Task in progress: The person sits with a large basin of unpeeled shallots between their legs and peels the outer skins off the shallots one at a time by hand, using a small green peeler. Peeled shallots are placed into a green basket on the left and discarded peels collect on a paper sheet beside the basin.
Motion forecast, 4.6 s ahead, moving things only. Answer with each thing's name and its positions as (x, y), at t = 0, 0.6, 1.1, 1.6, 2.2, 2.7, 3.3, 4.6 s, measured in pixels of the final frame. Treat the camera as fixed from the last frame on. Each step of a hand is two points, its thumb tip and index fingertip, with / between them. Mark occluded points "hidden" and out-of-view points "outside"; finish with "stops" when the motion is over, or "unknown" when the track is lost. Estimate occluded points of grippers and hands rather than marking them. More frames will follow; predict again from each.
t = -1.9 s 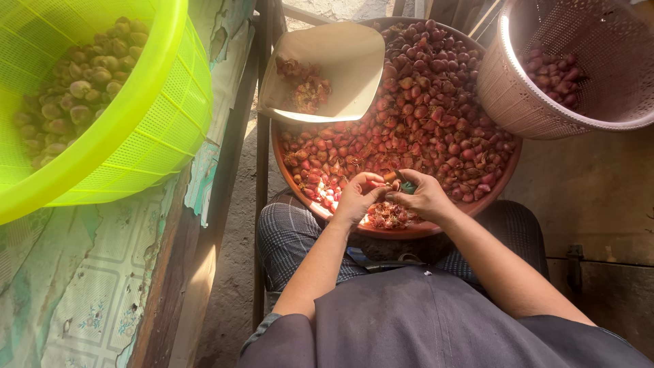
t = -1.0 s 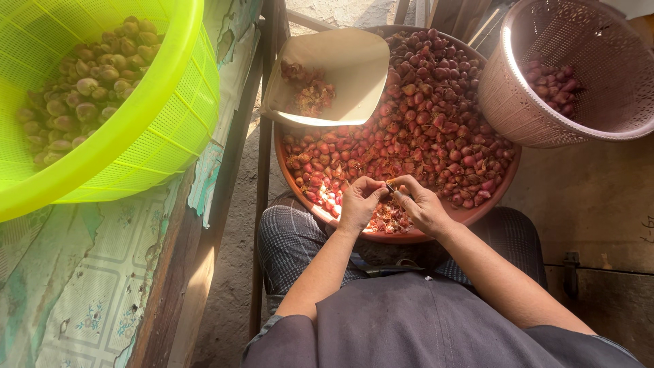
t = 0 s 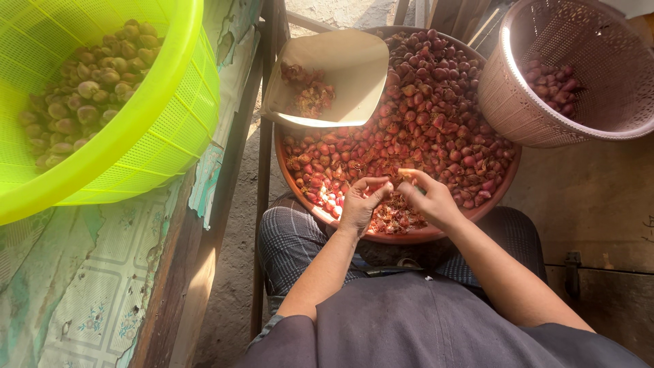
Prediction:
small green-handled peeling knife: (411, 182) (419, 187) (519, 126) (446, 125) (414, 173) (402, 179) (409, 182) (416, 185)
small red shallot: (383, 188) (376, 188) (518, 100) hidden hidden hidden hidden hidden
small red shallot: hidden hidden (358, 177) (369, 179) (392, 178) (391, 180) (395, 186) (394, 188)
left hand: (386, 189)/(385, 181) (381, 185)/(379, 180) (369, 170)/(368, 172) (379, 178)/(377, 175) (399, 183)/(393, 170) (391, 182)/(391, 172) (398, 191)/(398, 181) (401, 195)/(396, 184)
right hand: (402, 187)/(400, 175) (402, 191)/(408, 161) (494, 110)/(495, 116) (431, 127)/(435, 125) (405, 169)/(401, 165) (401, 186)/(396, 175) (405, 182)/(404, 181) (402, 189)/(402, 185)

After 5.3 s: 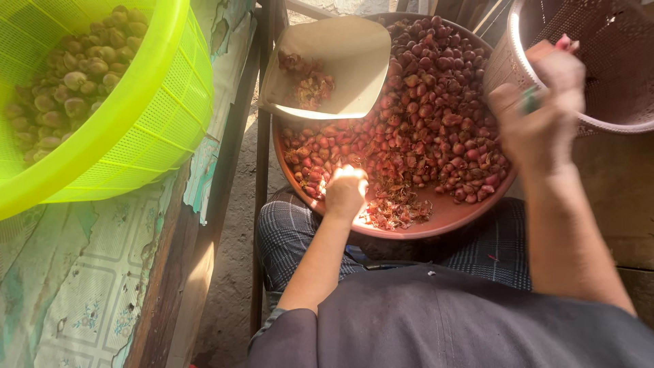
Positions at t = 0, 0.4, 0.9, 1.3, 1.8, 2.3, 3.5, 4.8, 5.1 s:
small green-handled peeling knife: (530, 99) (416, 179) (405, 176) (395, 181) (414, 183) (551, 106) (395, 177) (420, 177) (542, 102)
small red shallot: hidden (372, 184) (382, 179) (382, 179) (387, 180) (564, 58) hidden hidden hidden
small red shallot: hidden hidden hidden hidden hidden (350, 158) (385, 176) (404, 178) (584, 55)
left hand: (364, 179)/(363, 176) (375, 185)/(373, 184) (385, 179)/(383, 176) (384, 178)/(380, 177) (384, 178)/(382, 178) (351, 160)/(352, 156) (387, 177)/(382, 172) (381, 170)/(379, 167) (357, 172)/(360, 169)
right hand: (507, 81)/(524, 61) (399, 184)/(399, 175) (401, 176)/(395, 168) (396, 185)/(392, 174) (397, 185)/(396, 168) (493, 108)/(508, 95) (398, 178)/(393, 167) (401, 180)/(401, 167) (495, 103)/(522, 77)

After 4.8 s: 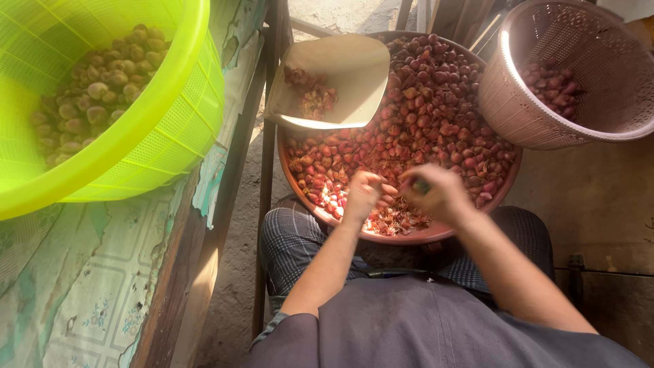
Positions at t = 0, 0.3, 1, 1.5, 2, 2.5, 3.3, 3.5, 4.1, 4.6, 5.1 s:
small green-handled peeling knife: (420, 185) (535, 112) (414, 184) (396, 189) (403, 188) (402, 188) (400, 189) (398, 189) (406, 194) stops
small red shallot: (405, 186) (572, 68) hidden hidden hidden hidden hidden hidden hidden hidden hidden
left hand: (382, 180)/(380, 177) (359, 182)/(362, 180) (387, 185)/(386, 182) (385, 183)/(383, 180) (388, 186)/(387, 185) (369, 195)/(369, 192) (386, 188)/(384, 185) (385, 188)/(384, 187) (388, 188)/(387, 187) (389, 189)/(396, 190) (394, 190)/(392, 189)
right hand: (402, 188)/(401, 176) (490, 113)/(515, 89) (397, 187)/(398, 167) (396, 193)/(394, 178) (401, 186)/(397, 182) (407, 185)/(401, 171) (396, 192)/(391, 178) (395, 193)/(392, 181) (391, 197)/(389, 181) (393, 192)/(394, 192) (394, 197)/(392, 190)

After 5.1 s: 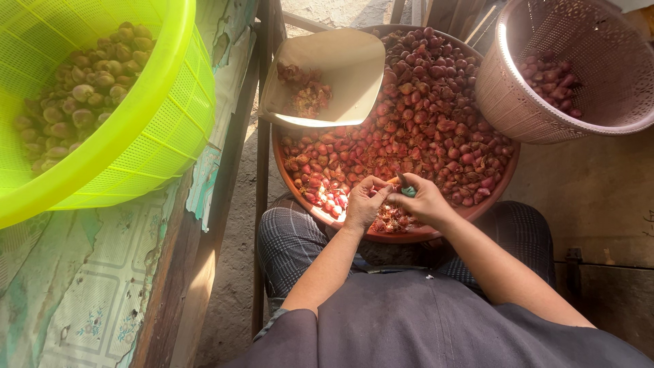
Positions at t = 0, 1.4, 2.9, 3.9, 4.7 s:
small green-handled peeling knife: (407, 188) (418, 189) (485, 146) (342, 173) (349, 177)
pile of shallot peels: (393, 219) (393, 219) (393, 219) (382, 217) (406, 214)
left hand: (391, 187)/(389, 186) (361, 167)/(371, 156) (402, 219)/(403, 210) (358, 172)/(354, 167) (365, 176)/(362, 171)
right hand: (391, 194)/(390, 186) (403, 185)/(396, 176) (476, 143)/(471, 131) (385, 214)/(381, 190) (399, 204)/(414, 211)

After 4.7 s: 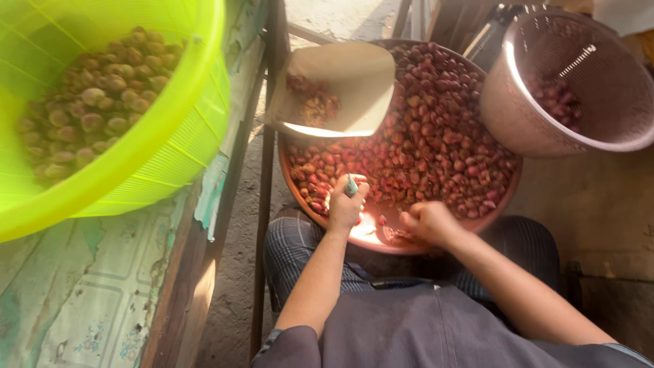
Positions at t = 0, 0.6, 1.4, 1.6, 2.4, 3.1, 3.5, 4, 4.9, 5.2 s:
small green-handled peeling knife: (350, 187) (366, 184) (346, 185) (348, 186) (349, 187) (344, 174) (414, 188) (416, 193) (411, 191) (406, 195)
small red shallot: hidden hidden hidden hidden hidden hidden hidden (366, 187) (386, 185) (386, 187)
pile of shallot peels: (410, 225) (317, 103) stops
small handful of peel scraps: hidden (407, 236) (388, 229) (378, 226) (373, 231) (332, 96) hidden hidden hidden hidden
left hand: (366, 186)/(363, 181) (381, 183)/(377, 177) (362, 183)/(359, 177) (365, 183)/(361, 177) (364, 182)/(359, 175) (354, 176)/(347, 169) (396, 202)/(389, 185) (373, 194)/(370, 190) (386, 183)/(383, 178) (388, 184)/(386, 180)
right hand: (400, 215)/(415, 222) (379, 135)/(374, 113) (391, 224)/(385, 207) (373, 225)/(370, 206) (373, 240)/(369, 238) (343, 102)/(349, 68) (410, 172)/(397, 170) (399, 202)/(398, 189) (411, 188)/(402, 168) (402, 197)/(397, 179)

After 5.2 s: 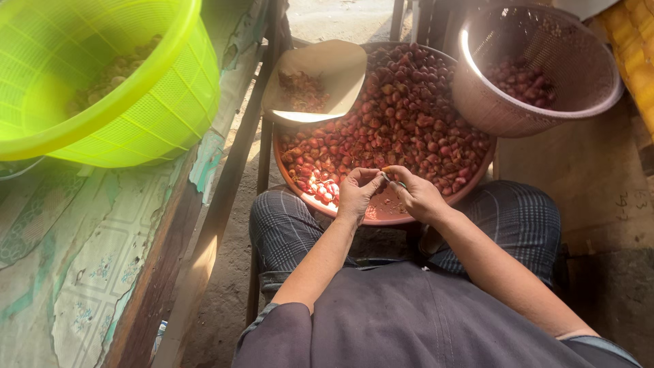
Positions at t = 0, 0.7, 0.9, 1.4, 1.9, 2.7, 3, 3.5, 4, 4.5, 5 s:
small green-handled peeling knife: (395, 184) (404, 184) (401, 188) (402, 188) (410, 186) (401, 194) (410, 198) (407, 200) (406, 196) (406, 192) (405, 188)
small red shallot: (379, 178) (384, 179) (383, 175) (384, 178) (388, 182) (386, 192) (380, 189) (380, 189) hidden hidden hidden
left hand: (381, 175)/(379, 172) (386, 179)/(384, 172) (384, 173)/(381, 165) (386, 182)/(381, 173) (385, 186)/(385, 177) (385, 190)/(383, 179) (389, 192)/(377, 179) (389, 193)/(374, 181) (344, 190)/(345, 186) (339, 197)/(340, 189) (381, 192)/(382, 190)
right hand: (391, 185)/(387, 169) (401, 172)/(394, 174) (399, 178)/(390, 166) (400, 181)/(390, 173) (405, 177)/(396, 170) (398, 191)/(390, 187) (406, 188)/(396, 178) (403, 192)/(394, 182) (404, 185)/(397, 177) (394, 186)/(386, 185) (389, 190)/(390, 190)

